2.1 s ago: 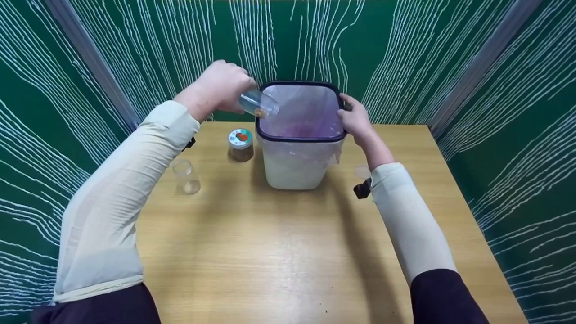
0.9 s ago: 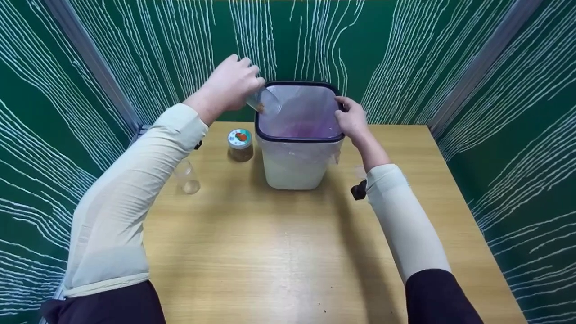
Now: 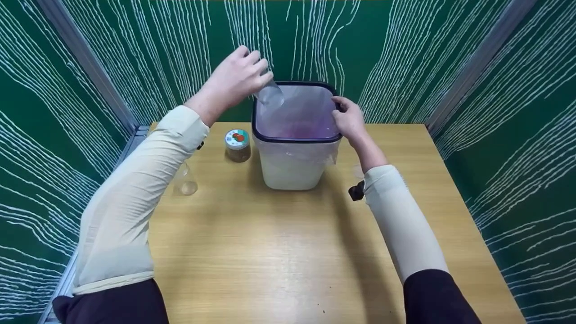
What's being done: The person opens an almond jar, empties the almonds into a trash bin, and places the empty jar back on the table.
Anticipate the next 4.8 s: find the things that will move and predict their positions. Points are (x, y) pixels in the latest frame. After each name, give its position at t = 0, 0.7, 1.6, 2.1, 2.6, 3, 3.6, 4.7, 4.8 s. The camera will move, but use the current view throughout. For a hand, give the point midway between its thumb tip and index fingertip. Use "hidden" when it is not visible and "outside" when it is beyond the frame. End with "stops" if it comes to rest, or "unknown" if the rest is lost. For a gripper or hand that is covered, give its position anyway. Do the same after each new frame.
tall clear plastic jar: (265, 89) (238, 80) (170, 103) (151, 127) (143, 154) (149, 173) (160, 183) stops
left hand: (273, 75) (238, 69) (188, 106) (171, 127) (160, 153) (169, 173) (179, 182) (181, 207) (193, 209)

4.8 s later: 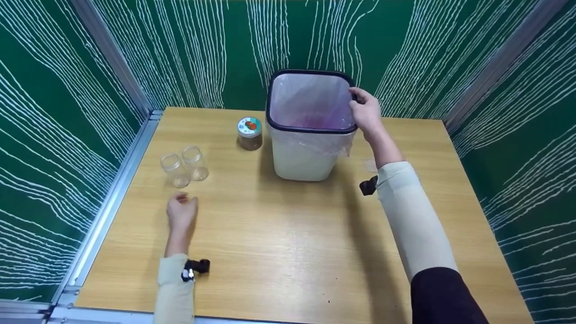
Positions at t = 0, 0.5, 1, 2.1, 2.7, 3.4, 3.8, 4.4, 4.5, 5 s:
clear jar of almonds: (250, 138) (250, 138) (250, 138) (249, 137) (250, 137) (246, 148) (242, 158) (255, 174) (258, 176) (279, 195)
jar lid with teal and white almond label: (250, 127) (250, 127) (250, 127) (249, 126) (250, 127) (248, 139) (245, 149) (262, 167) (266, 170) (290, 193)
left hand: (204, 195) (245, 189) (254, 164) (257, 137) (262, 134) (258, 145) (256, 156) (269, 173) (271, 176) (293, 194)
right hand: (363, 94) (366, 91) (378, 101) (358, 162) (353, 172) (349, 175) (344, 176) (340, 181) (338, 183) (329, 188)

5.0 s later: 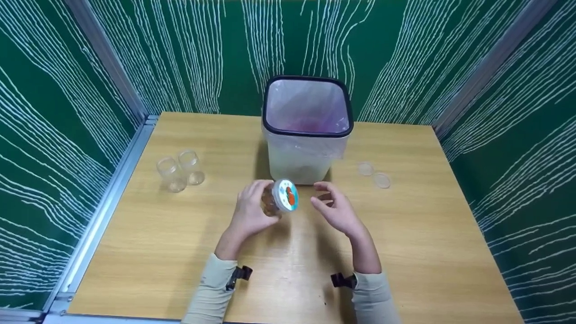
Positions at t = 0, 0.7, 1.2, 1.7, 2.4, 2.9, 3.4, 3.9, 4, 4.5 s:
clear jar of almonds: (276, 198) (290, 204) (291, 205) (293, 205) (294, 203) (295, 206) stops
jar lid with teal and white almond label: (286, 195) (303, 202) (309, 202) (311, 201) (312, 200) (313, 202) stops
left hand: (289, 197) (303, 203) (303, 203) (298, 203) (300, 205) (302, 206) stops
right hand: (324, 190) (312, 198) (317, 197) (320, 197) (320, 196) (322, 199) (323, 202) (330, 193) (326, 196) (323, 201)

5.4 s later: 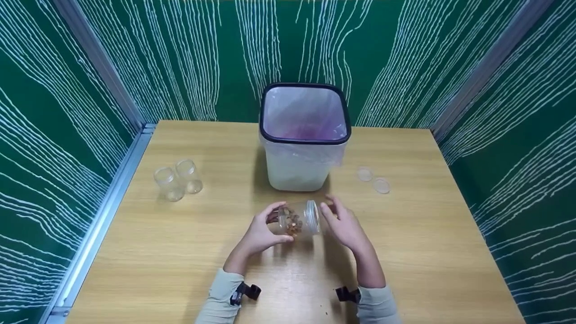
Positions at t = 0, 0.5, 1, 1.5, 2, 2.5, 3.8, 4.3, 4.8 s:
jar lid with teal and white almond label: (312, 218) (312, 218) (312, 219) (313, 219) (313, 218) (313, 220) (316, 209) stops
right hand: (333, 198) (323, 211) (324, 218) (334, 200) (324, 214) (326, 217) (328, 205) (329, 194) (324, 200)

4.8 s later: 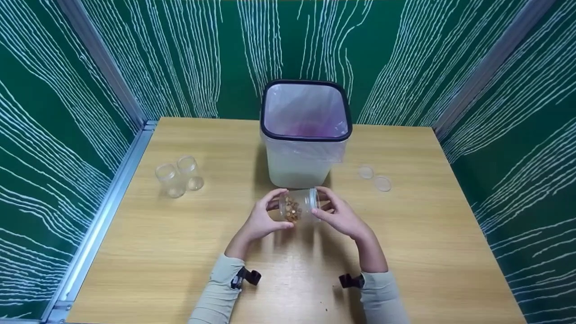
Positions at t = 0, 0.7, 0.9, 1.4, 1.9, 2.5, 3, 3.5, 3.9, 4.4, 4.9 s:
jar lid with teal and white almond label: (314, 203) (318, 206) (318, 207) (326, 210) (332, 206) (346, 205) (360, 203) (378, 202) (395, 194) (409, 191) (409, 191)
right hand: (325, 197) (327, 203) (327, 204) (335, 207) (343, 204) (356, 203) (371, 202) (391, 199) (409, 192) (422, 187) (422, 188)

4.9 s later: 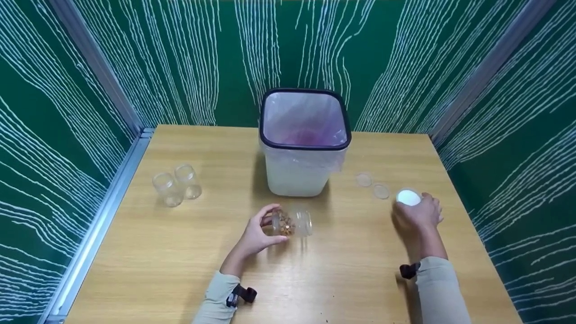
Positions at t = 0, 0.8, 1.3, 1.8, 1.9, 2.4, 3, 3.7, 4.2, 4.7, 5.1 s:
clear jar of almonds: (292, 222) (292, 223) (290, 225) (291, 225) (291, 225) (291, 225) (292, 227) (292, 227) (290, 228) (288, 222) (280, 206)
left hand: (294, 219) (294, 221) (294, 221) (294, 221) (294, 221) (294, 222) (295, 223) (295, 224) (294, 225) (291, 220) (283, 204)
right hand: (421, 195) (419, 199) (417, 201) (416, 202) (416, 202) (416, 183) (399, 142) (369, 113) (355, 109) stops

